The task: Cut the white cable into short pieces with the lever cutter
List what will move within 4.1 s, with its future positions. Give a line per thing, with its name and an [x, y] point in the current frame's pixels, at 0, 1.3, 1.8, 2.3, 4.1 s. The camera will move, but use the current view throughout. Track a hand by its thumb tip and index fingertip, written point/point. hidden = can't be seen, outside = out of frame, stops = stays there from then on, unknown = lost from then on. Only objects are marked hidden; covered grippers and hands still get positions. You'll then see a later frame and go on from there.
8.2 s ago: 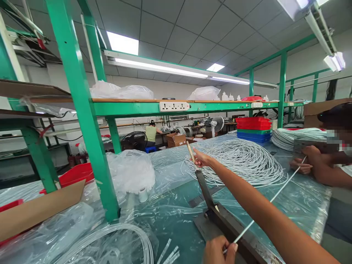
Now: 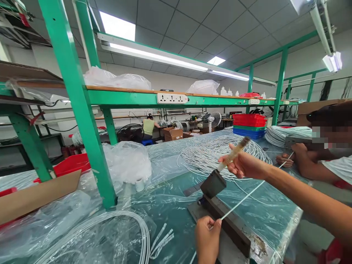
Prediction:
lever cutter arm with pale handle: [218, 174] [240, 207] [233, 198] [226, 188] [193, 167]
long white cable: [237, 206] [224, 219] [223, 217] [204, 201] [234, 193]
left hand: [220, 218]/[216, 231] [220, 219]/[217, 229] [220, 219]/[216, 230] [205, 204]/[207, 213] [157, 218]/[159, 224]
right hand: [229, 147]/[218, 162] [292, 251]/[278, 240] unknown

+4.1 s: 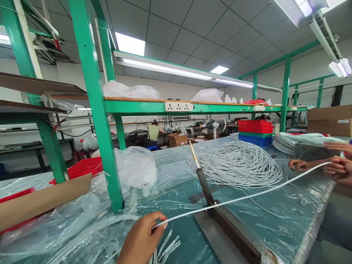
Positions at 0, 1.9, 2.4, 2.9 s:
long white cable: [242, 199] hidden [246, 222] [240, 220]

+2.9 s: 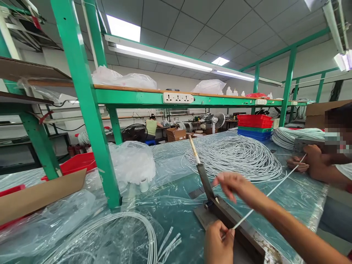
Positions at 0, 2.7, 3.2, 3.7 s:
lever cutter arm with pale handle: [200, 168] hidden [224, 173] [200, 168]
long white cable: [244, 219] [226, 224] [224, 220] [222, 224]
left hand: [236, 228]/[228, 237] [224, 218]/[218, 234] [216, 222]/[221, 240] [215, 226]/[217, 247]

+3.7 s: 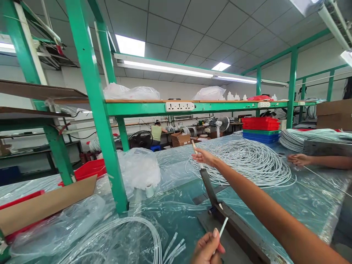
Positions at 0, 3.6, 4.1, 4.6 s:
long white cable: [223, 228] [244, 218] [256, 219] [252, 221]
right hand: [195, 148]/[194, 150] [198, 250]/outside unknown

